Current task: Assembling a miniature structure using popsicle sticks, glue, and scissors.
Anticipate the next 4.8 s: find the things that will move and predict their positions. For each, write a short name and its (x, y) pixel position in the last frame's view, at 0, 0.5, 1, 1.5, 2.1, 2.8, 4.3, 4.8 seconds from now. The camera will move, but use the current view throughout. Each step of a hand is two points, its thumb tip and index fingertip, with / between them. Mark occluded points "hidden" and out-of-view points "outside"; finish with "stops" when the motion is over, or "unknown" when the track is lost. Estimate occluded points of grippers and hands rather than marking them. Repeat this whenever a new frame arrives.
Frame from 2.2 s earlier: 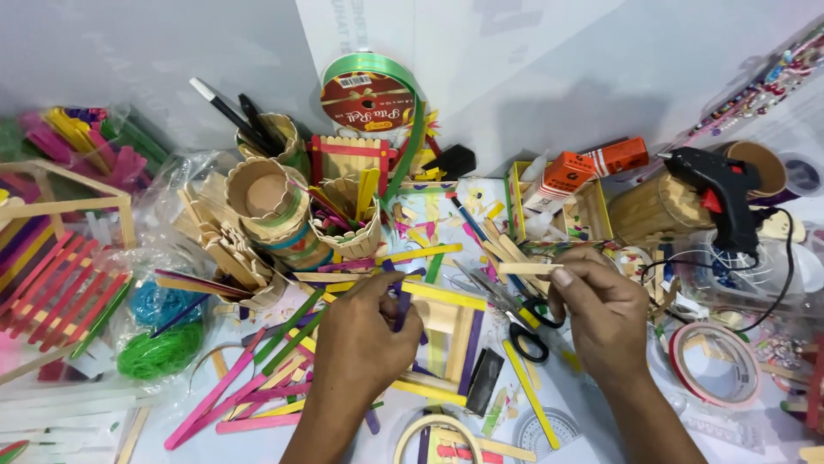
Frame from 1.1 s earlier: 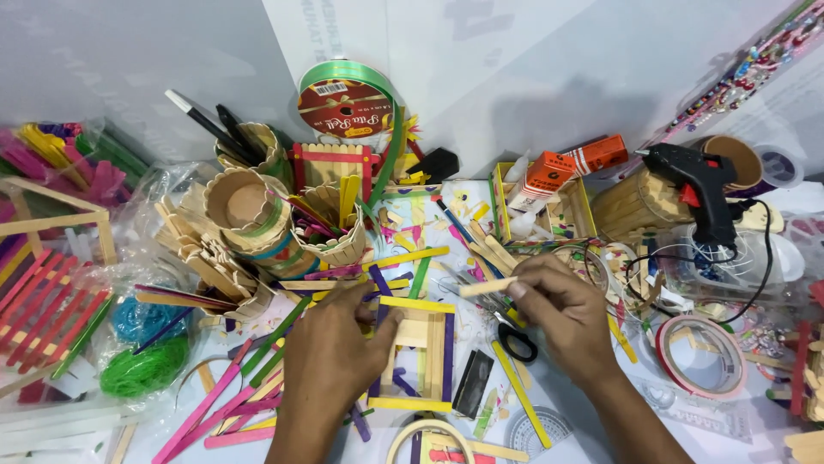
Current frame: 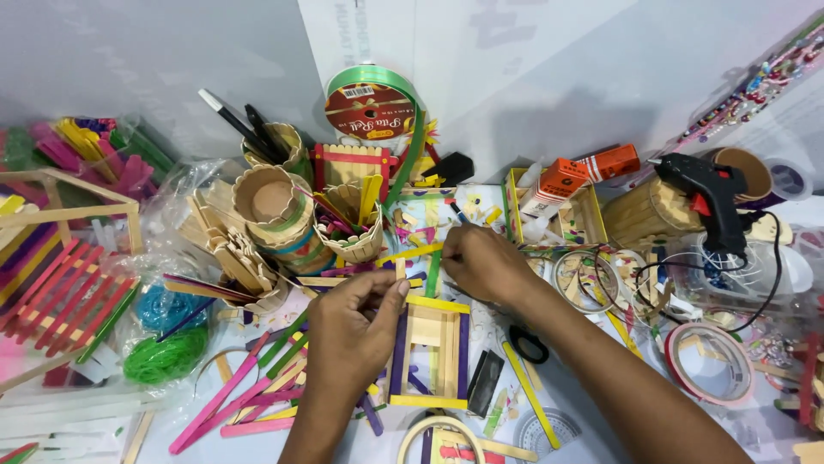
short plain popsicle stick piece: (400, 273) (406, 277) (418, 280) (424, 282) (423, 279) (411, 273) (451, 290) (453, 292)
short plain popsicle stick piece: hidden (459, 235) (429, 280) (433, 292) (434, 274) (461, 315) stops
plain wooden popsicle stick: hidden hidden hidden hidden hidden hidden (467, 340) (461, 324)
left hand: (404, 286)/(404, 278) (409, 284)/(408, 276) (423, 287)/(422, 281) (430, 293)/(424, 285) (430, 293)/(423, 278) (415, 290)/(410, 266) (455, 307)/(445, 285) (459, 311)/(449, 295)
right hand: (449, 260)/(449, 270) (468, 236)/(467, 232) (436, 290)/(435, 284) (434, 291)/(435, 287) (440, 285)/(441, 287) (484, 306)/(477, 310) (466, 322)/(456, 314) (464, 324)/(457, 314)

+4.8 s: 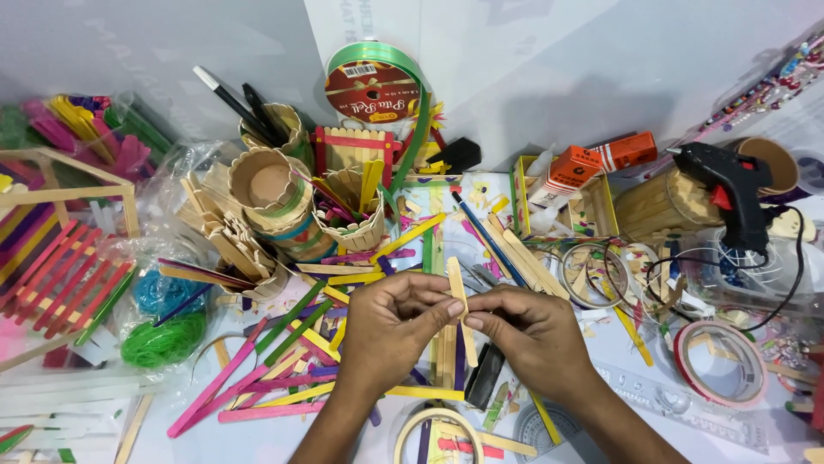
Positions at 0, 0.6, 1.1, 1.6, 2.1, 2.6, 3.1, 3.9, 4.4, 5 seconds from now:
short plain popsicle stick piece: (456, 285) (436, 272) (434, 270) (436, 271) (438, 272) (439, 272) (440, 271) (453, 276) stops
plain wooden popsicle stick: (463, 318) (536, 265) hidden hidden hidden hidden hidden hidden hidden hidden
plain wooden popsicle stick: hidden hidden hidden hidden hidden hidden (499, 256) (476, 271) (458, 290) (459, 294)
left hand: (462, 305)/(452, 287) (445, 290)/(435, 270) (443, 288)/(432, 272) (444, 290)/(434, 271) (446, 292)/(434, 273) (448, 291)/(437, 273) (448, 291)/(438, 272) (460, 295)/(454, 281) (453, 290)/(446, 279) (457, 293)/(447, 285)
right hand: (466, 318)/(459, 308) (515, 267)/(514, 240) (542, 276)/(547, 276) (554, 274)/(567, 279) (547, 278)/(553, 294) (529, 268)/(530, 276) (511, 267)/(511, 268) (484, 291)/(478, 285) (469, 310)/(456, 303) (472, 309)/(458, 306)

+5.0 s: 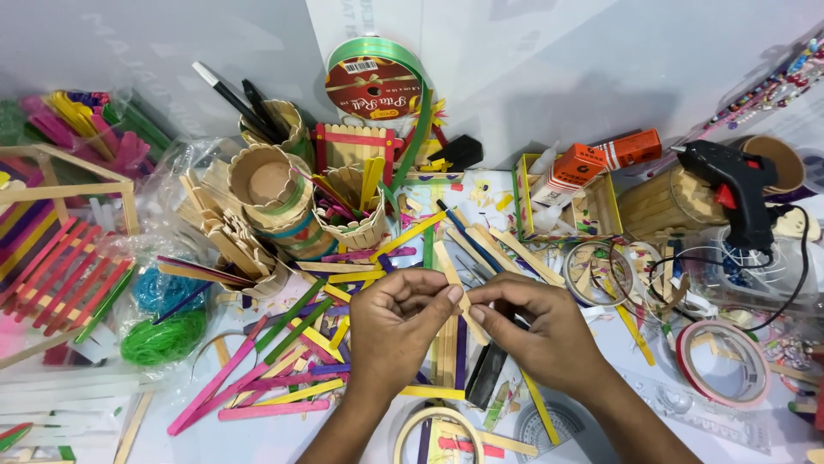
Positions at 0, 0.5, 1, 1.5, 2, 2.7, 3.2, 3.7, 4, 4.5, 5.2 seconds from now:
short plain popsicle stick piece: (453, 280) (452, 290) (458, 292) (458, 288) (451, 287) (420, 267) (457, 288) (460, 288) (460, 288) (416, 267) (398, 258)
plain wooden popsicle stick: (461, 293) (467, 313) (472, 297) (475, 294) (477, 291) (451, 269) (481, 293) (483, 293) (483, 293) (450, 268) (430, 256)
left hand: (459, 292)/(448, 284) (442, 282)/(453, 256) (438, 283)/(452, 271) (440, 284)/(459, 274) (450, 291)/(449, 272) (415, 268)/(412, 253) (459, 291)/(444, 256) (458, 292)/(449, 258) (456, 291)/(450, 260) (408, 270)/(400, 243) (389, 259)/(375, 233)
right hand: (473, 308)/(460, 305) (471, 323)/(467, 320) (467, 310)/(473, 286) (470, 306)/(479, 282) (473, 306)/(482, 279) (512, 289)/(510, 256) (474, 302)/(481, 277) (473, 303)/(480, 278) (471, 302)/(479, 277) (531, 275)/(537, 245) (535, 339)/(532, 305)

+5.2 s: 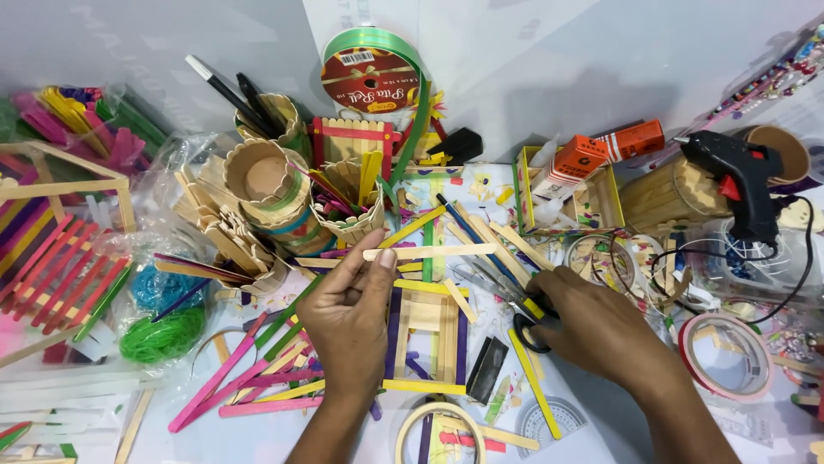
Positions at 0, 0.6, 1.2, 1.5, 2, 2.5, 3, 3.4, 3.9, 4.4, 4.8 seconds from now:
short plain popsicle stick piece: (398, 254) (397, 255) (401, 254) (403, 256) (397, 253) (387, 251) (361, 245) (388, 255) (412, 264) stops
plain wooden popsicle stick: (430, 251) (430, 253) (432, 252) (433, 253) (429, 251) (420, 247) (394, 235) (421, 248) (446, 257) stops
black-handled scissors: (514, 307) (514, 307) (516, 314) (511, 315) (527, 263) (531, 254) (478, 283) (448, 298) stops
yellow utility knife: (530, 305) (527, 304) (543, 268) (542, 270) (544, 271) stops
left hand: (388, 255)/(374, 229) (387, 256)/(373, 230) (390, 256)/(376, 230) (394, 256)/(381, 231) (387, 256)/(377, 229) (376, 255)/(362, 228) (350, 254)/(332, 232) (382, 265)/(364, 241) (403, 271)/(390, 246) stops
right hand: (536, 334)/(533, 300) (536, 317)/(529, 306) (544, 325)/(527, 293) (548, 315)/(535, 310) (553, 274)/(535, 281) (556, 283)/(532, 240) (482, 340)/(473, 278) (449, 353)/(449, 304) (453, 344)/(448, 298) stops

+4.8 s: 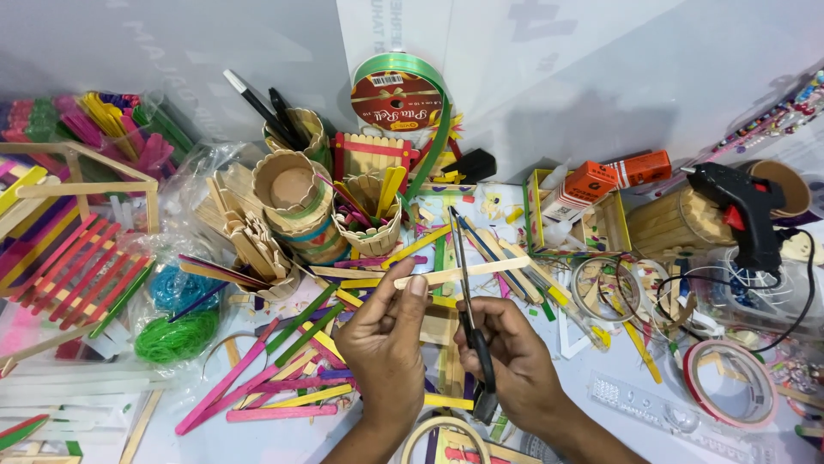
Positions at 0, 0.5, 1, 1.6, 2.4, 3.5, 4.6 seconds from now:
short plain popsicle stick piece: (429, 278) (433, 279) (470, 309) (470, 299) (482, 337) (483, 338) (454, 296)
plain wooden popsicle stick: (461, 272) (451, 281) (477, 312) (473, 297) (487, 336) (488, 336) (460, 298)
black-handled scissors: (467, 307) (488, 311) (516, 301) (523, 318) (522, 346) (517, 344) (515, 308)
left hand: (421, 284)/(410, 259) (423, 283)/(419, 255) (484, 318)/(490, 290) (477, 314)/(477, 298) (484, 352)/(488, 337) (487, 352)/(488, 334) (468, 303)/(454, 292)
right hand: (461, 353)/(461, 309) (472, 345)/(481, 306) (487, 341)/(514, 298) (509, 355)/(510, 307) (546, 392)/(518, 352) (541, 387)/(516, 349) (510, 326)/(510, 311)

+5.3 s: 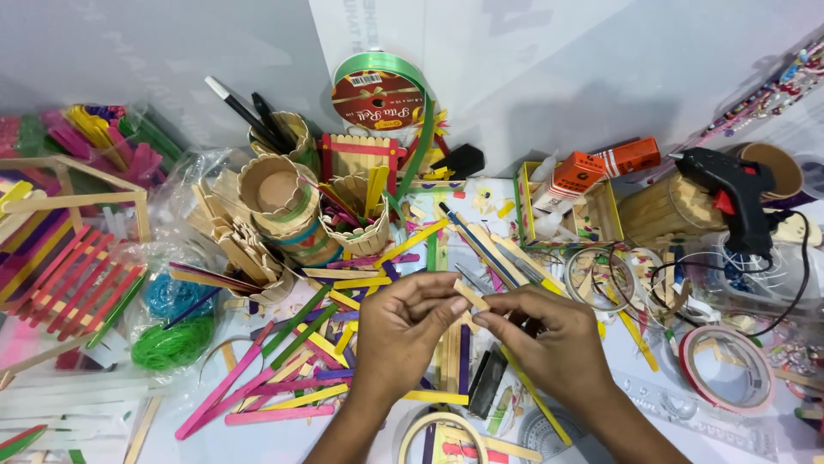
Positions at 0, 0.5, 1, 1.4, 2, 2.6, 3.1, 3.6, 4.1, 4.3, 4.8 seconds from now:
short plain popsicle stick piece: (471, 296) (484, 286) (481, 286) (485, 280) (466, 275) (445, 270) (445, 271) (447, 271) (454, 269) (455, 269) (469, 271)
plain wooden popsicle stick: hidden hidden hidden hidden hidden (493, 243) (496, 251) (502, 255) (482, 266) (475, 276) (479, 282)
left hand: (467, 305)/(458, 274) (550, 257)/(550, 215) (682, 279)/(658, 256) (478, 283)/(466, 260) (484, 292)/(485, 284) (429, 259)/(427, 254) (430, 258)/(428, 251) (431, 258)/(429, 252) (438, 259)/(430, 247) (442, 260)/(437, 247) (459, 272)/(450, 253)
right hand: (477, 319)/(483, 307) (492, 306)/(500, 296) (489, 310)/(496, 298) (490, 302)/(499, 296) (483, 305)/(487, 298) (510, 278)/(514, 282) (513, 273)/(516, 265) (516, 272)/(524, 271) (497, 301)/(500, 294) (491, 307)/(495, 301) (491, 307)/(490, 298)

